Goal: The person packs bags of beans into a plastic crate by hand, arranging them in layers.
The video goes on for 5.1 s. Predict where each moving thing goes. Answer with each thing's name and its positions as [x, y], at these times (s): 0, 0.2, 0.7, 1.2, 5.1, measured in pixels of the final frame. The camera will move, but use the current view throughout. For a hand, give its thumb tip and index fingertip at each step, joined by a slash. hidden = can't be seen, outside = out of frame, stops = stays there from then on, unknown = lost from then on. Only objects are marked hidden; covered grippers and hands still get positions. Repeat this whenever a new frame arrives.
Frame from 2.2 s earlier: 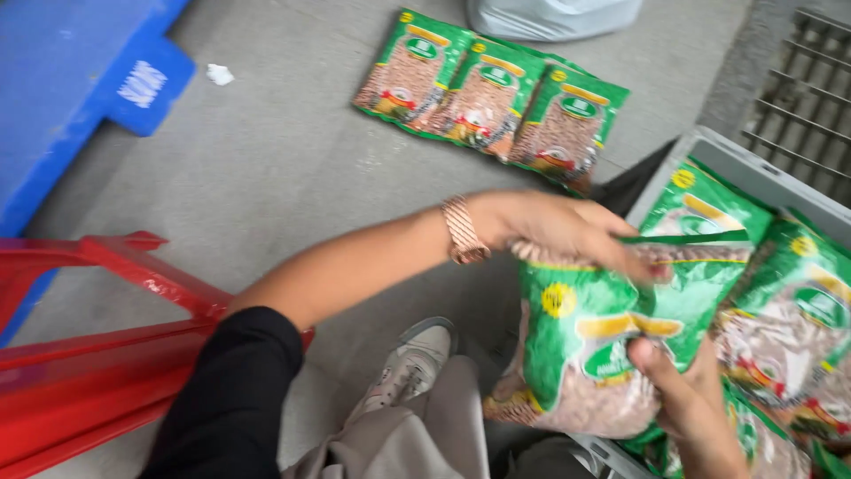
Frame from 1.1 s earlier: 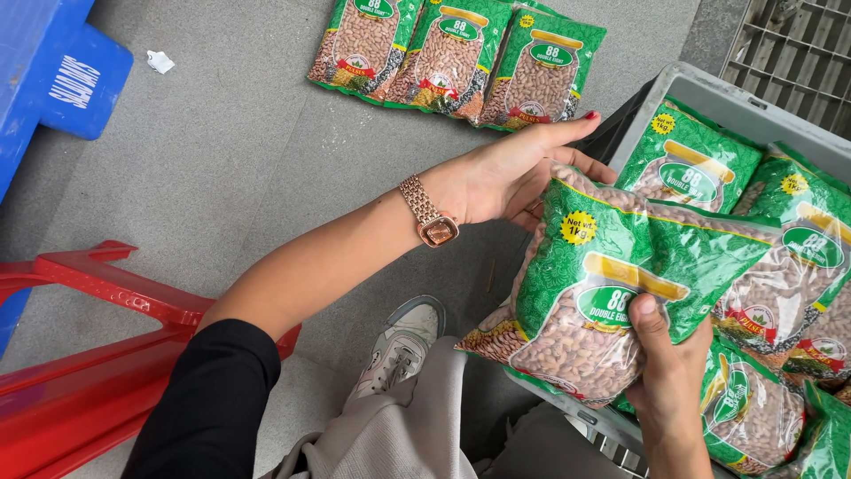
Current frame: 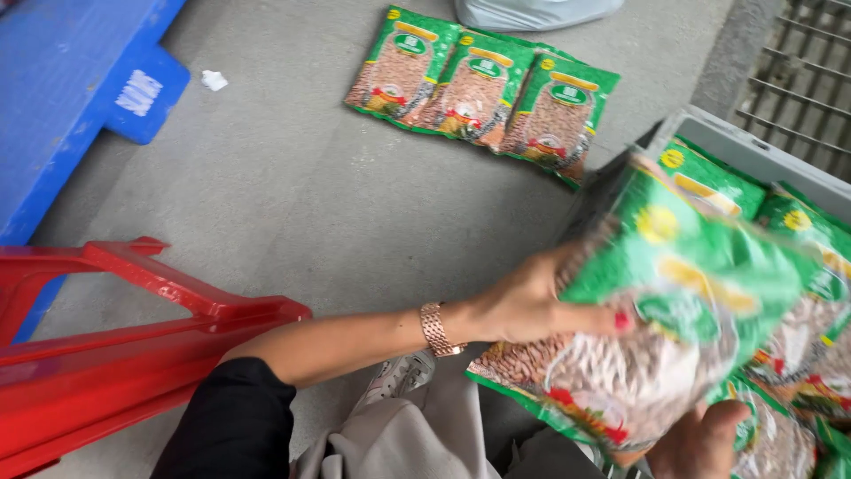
green bag of beans: [645, 313] [663, 275] [698, 282] [800, 329] hidden
left hand: [623, 349]/[647, 274] [618, 293]/[625, 252] [614, 305]/[608, 254] [598, 351]/[637, 332] [618, 395]/[639, 381]
right hand: [736, 406]/[677, 333] [738, 432]/[664, 329] [670, 372]/[653, 333] [780, 399]/[774, 379] unknown

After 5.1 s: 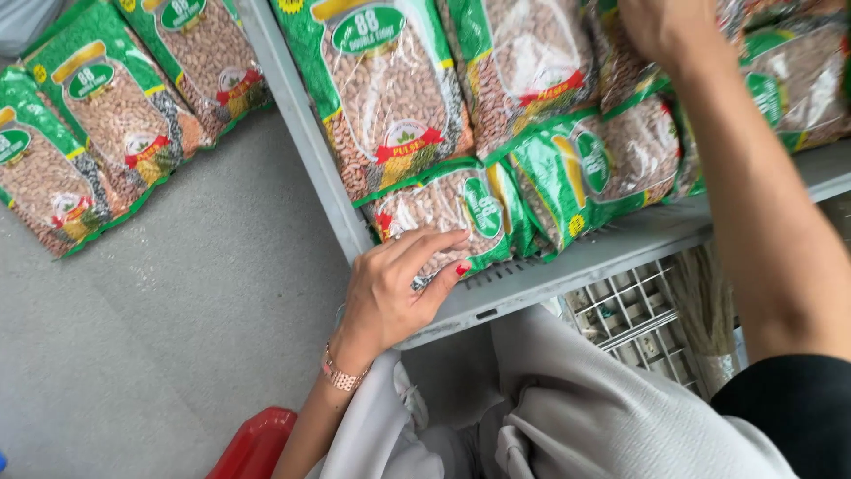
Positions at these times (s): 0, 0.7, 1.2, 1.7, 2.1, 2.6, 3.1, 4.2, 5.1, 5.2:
green bag of beans: hidden hidden [655, 34] [605, 33] [605, 33] [605, 33] hidden hidden hidden hidden
green bag of beans: [47, 166] [47, 166] [47, 166] [47, 166] [47, 166] [47, 166] [91, 209] [121, 248] [163, 289] [166, 288]
left hand: [461, 263]/[463, 233] [460, 279]/[457, 249] [459, 281]/[456, 253] [323, 285]/[315, 260] [274, 282]/[261, 266] [179, 265]/[190, 261] [183, 244]/[206, 248] [224, 281]/[229, 285] [267, 306]/[278, 310] [274, 306]/[284, 311]

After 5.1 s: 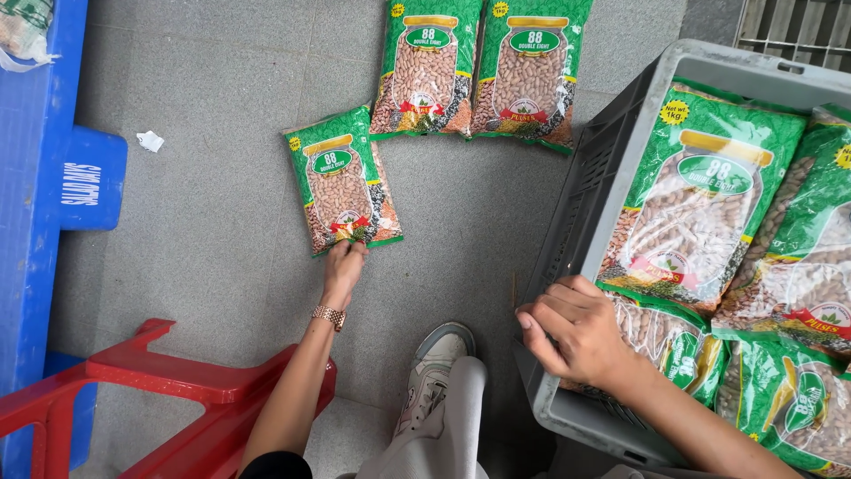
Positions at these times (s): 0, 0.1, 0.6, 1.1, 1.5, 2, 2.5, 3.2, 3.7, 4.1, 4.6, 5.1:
green bag of beans: [342, 182] [344, 184] [358, 181] [356, 179] [351, 176] [352, 170] [352, 169] [350, 175] [352, 176] [349, 184] [357, 193] [375, 199]
left hand: [360, 245]/[363, 255] [364, 250]/[367, 259] [401, 235]/[409, 241] [331, 176]/[301, 178] [332, 163]/[329, 164] [330, 156]/[336, 150] [329, 157]/[336, 154] [334, 160]/[339, 159] [340, 161]/[343, 156] [343, 165]/[337, 156] [349, 172]/[341, 155] [351, 166]/[348, 142]
right hand: [524, 317]/[530, 321] [526, 317]/[529, 318] [523, 308]/[526, 314] [521, 297]/[523, 307] [522, 296]/[521, 305] [524, 294]/[522, 301] [521, 292]/[517, 299] [514, 290]/[512, 297] [515, 286]/[515, 293] [518, 281]/[515, 290] [519, 277]/[517, 286] [519, 274]/[519, 283]

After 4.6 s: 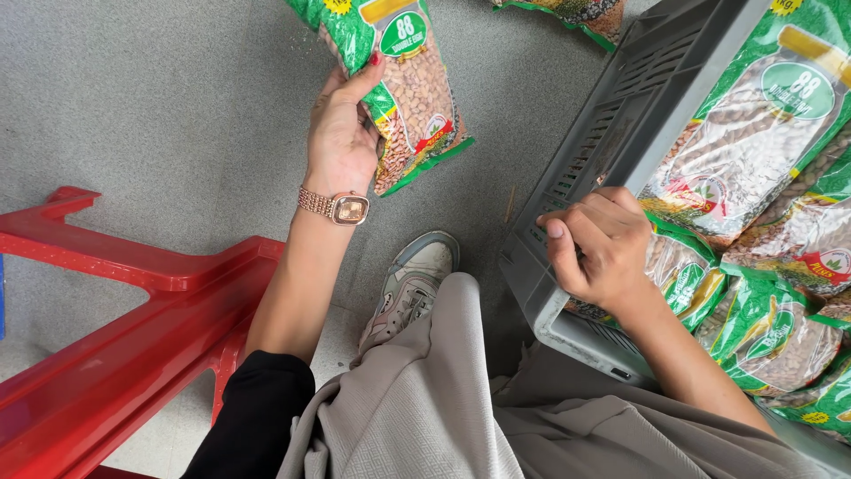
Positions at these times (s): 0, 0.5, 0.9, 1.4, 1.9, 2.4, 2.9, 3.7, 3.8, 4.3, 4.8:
green bag of beans: [396, 77] [434, 73] [459, 78] [537, 117] [694, 165] [690, 161] [648, 154] [657, 172] [660, 166] [624, 159] [614, 145]
left hand: [372, 67]/[363, 46] [391, 44]/[388, 16] [405, 31]/[406, 4] [459, 88]/[487, 42] [673, 120]/[685, 114] [670, 107]/[668, 109] [692, 63]/[691, 68] [713, 101]/[706, 48] [709, 99]/[703, 57] [588, 207]/[569, 130] [571, 196]/[565, 157]
right hand: [555, 218]/[548, 229] [555, 215]/[550, 227] [559, 207]/[552, 218] [681, 195]/[717, 114] [758, 179]/[784, 104] [745, 141]/[753, 126] [708, 145]/[773, 119] [766, 137]/[723, 113] [762, 134]/[728, 109] [739, 114]/[701, 102] [721, 108]/[666, 103]

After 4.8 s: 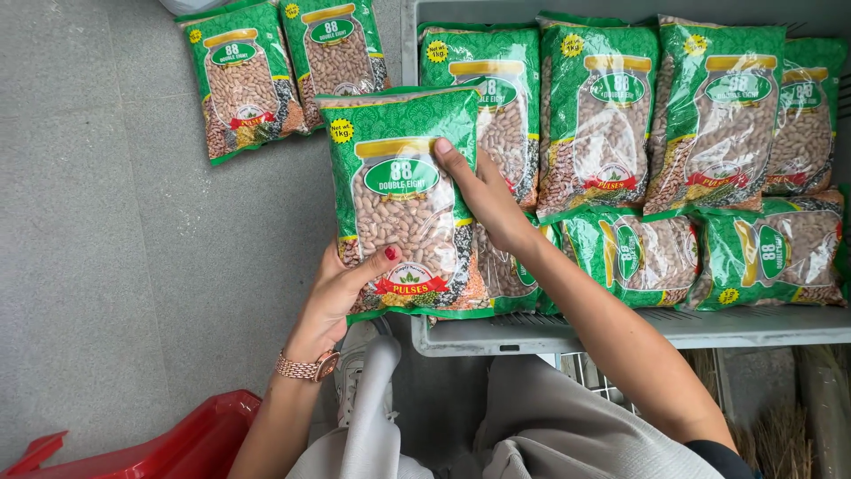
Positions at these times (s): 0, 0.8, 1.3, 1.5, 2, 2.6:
green bag of beans: [406, 202] [401, 209] [472, 148] [529, 122] [555, 125] [647, 140]
left hand: [393, 257]/[385, 225] [408, 260]/[386, 207] [447, 240]/[412, 175] [457, 254]/[425, 180] [464, 265]/[468, 217] [463, 266]/[474, 249]
right hand: [444, 146]/[431, 150] [441, 190]/[442, 184] [513, 135]/[534, 125] [576, 115]/[598, 106] [598, 106]/[635, 88] [686, 118]/[720, 99]

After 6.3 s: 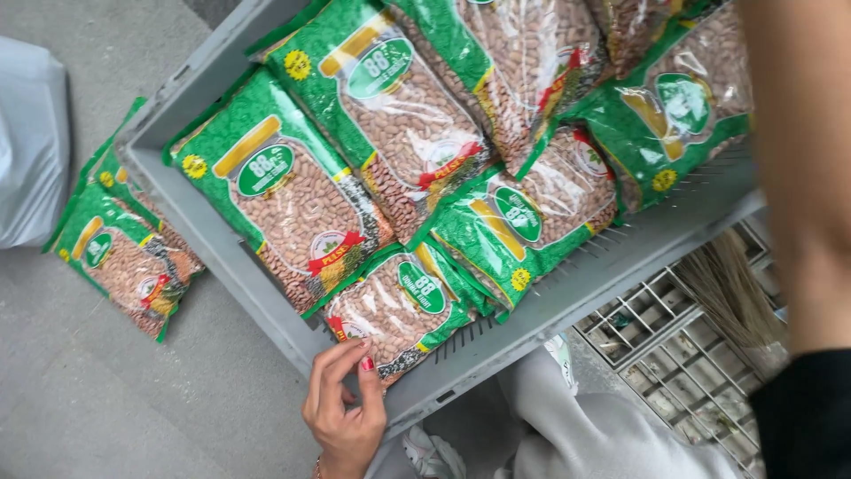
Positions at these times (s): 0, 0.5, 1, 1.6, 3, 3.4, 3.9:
left hand: [365, 357]/[361, 344] [364, 370]/[359, 352] [348, 370]/[337, 347] [353, 375]/[342, 359] [355, 367]/[352, 349] [344, 361]/[341, 347] [351, 358]/[347, 345]

